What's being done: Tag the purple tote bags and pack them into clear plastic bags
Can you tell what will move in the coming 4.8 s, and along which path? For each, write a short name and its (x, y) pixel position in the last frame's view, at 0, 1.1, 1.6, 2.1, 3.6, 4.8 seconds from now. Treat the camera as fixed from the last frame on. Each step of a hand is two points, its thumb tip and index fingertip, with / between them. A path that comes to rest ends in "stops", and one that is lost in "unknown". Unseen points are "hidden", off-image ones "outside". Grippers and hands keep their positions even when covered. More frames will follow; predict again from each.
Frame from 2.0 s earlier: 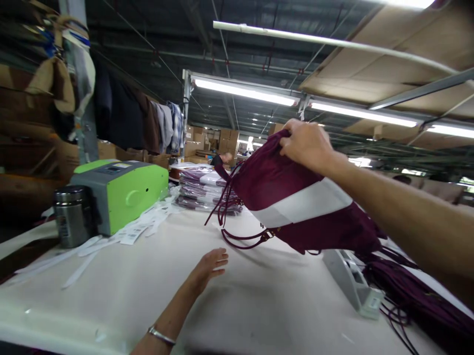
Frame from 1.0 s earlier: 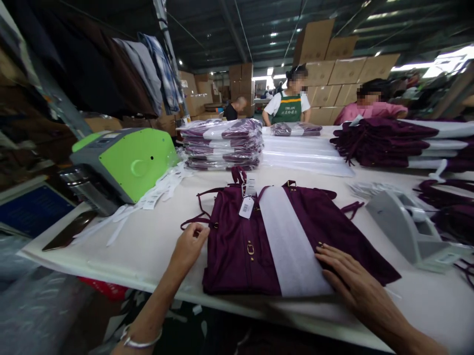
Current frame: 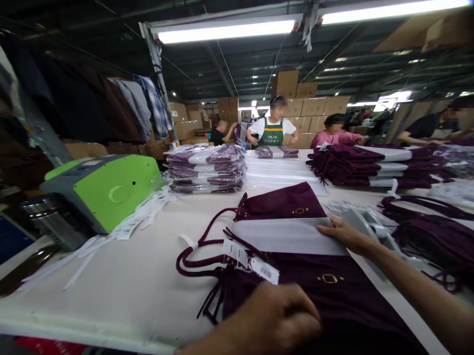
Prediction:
purple tote bag with white paper band: (296, 251) (287, 202) (254, 237) (266, 252) (260, 239) (261, 225)
right hand: (317, 227)/(314, 222) (318, 128)/(309, 131) (272, 219)/(268, 215) (306, 256)/(300, 245) (307, 260)/(308, 262) (292, 222)/(288, 222)

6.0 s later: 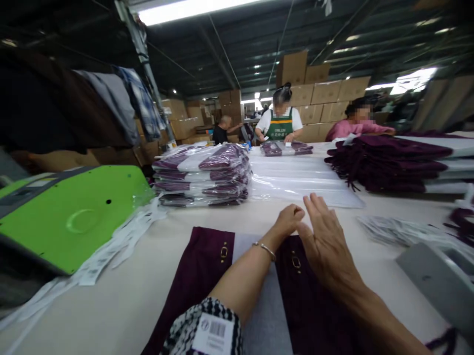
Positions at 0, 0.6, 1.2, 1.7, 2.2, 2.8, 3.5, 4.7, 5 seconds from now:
purple tote bag with white paper band: (265, 301) (252, 322) (252, 315) (247, 327) (243, 320) (241, 301) (236, 311) (254, 334) (254, 334)
left hand: (303, 212)/(304, 215) (206, 236)/(203, 243) (202, 233)/(204, 238) (193, 275)/(191, 275) (189, 269)/(183, 283) (193, 265)/(195, 264) (188, 267)/(201, 273) (214, 239)/(214, 229) (216, 239)/(215, 227)
right hand: (304, 227)/(306, 202) (305, 259)/(296, 249) (306, 260)/(298, 249) (304, 259)/(297, 248) (308, 260)/(299, 248) (309, 260)/(302, 247) (305, 258)/(300, 244) (305, 215)/(302, 219) (309, 235)/(317, 229)

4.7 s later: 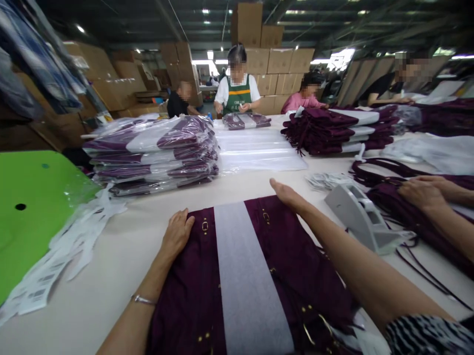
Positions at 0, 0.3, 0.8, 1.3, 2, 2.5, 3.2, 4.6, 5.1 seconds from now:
clear plastic bag: hidden hidden hidden hidden hidden hidden hidden (266, 157) (234, 204)
left hand: (192, 219)/(189, 210) (194, 218)/(189, 208) (188, 292)/(189, 262) (155, 344)/outside (203, 219)/(196, 194) (199, 218)/(193, 209) (192, 214)/(191, 205) (259, 170)/(252, 171) unknown
right hand: (270, 181)/(267, 185) (273, 196)/(278, 191) (274, 196)/(280, 190) (274, 197)/(279, 190) (275, 197)/(280, 190) (272, 186)/(279, 176) (268, 191)/(269, 185) stops

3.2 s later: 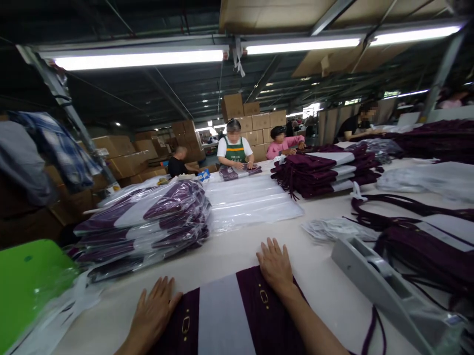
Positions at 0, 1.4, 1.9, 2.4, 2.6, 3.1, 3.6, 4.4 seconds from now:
clear plastic bag: hidden (252, 212) (215, 284) outside outside outside outside outside
left hand: (174, 296)/(175, 281) (246, 228)/(240, 230) unknown
right hand: (261, 252)/(263, 242) (262, 252)/(261, 246) (262, 253)/(263, 246) (247, 284)/(230, 274) (233, 333)/(216, 334) (245, 325)/(245, 331) outside unknown

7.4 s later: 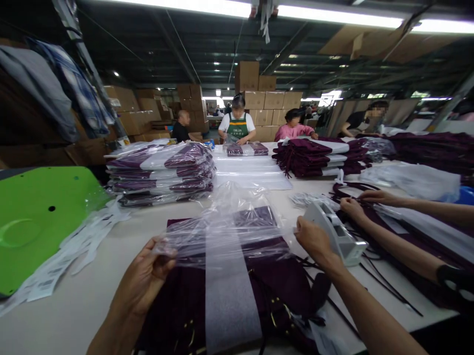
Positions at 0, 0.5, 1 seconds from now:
clear plastic bag: (230, 227) (241, 207) (236, 155)
left hand: (170, 247)/(166, 240) (185, 227)/(173, 231) (165, 175)/(169, 174)

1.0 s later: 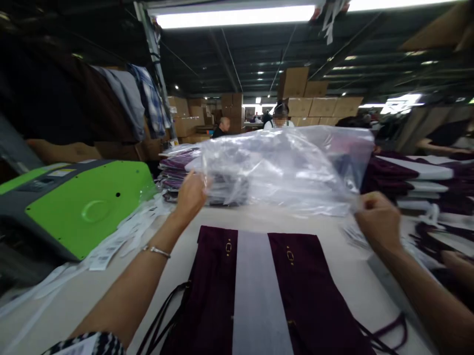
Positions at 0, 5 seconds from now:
purple tote bag with white paper band: (259, 301) (284, 278)
clear plastic bag: (285, 170) (287, 281)
left hand: (206, 183)/(210, 182) (211, 300)/(210, 306)
right hand: (351, 198)/(353, 207) outside

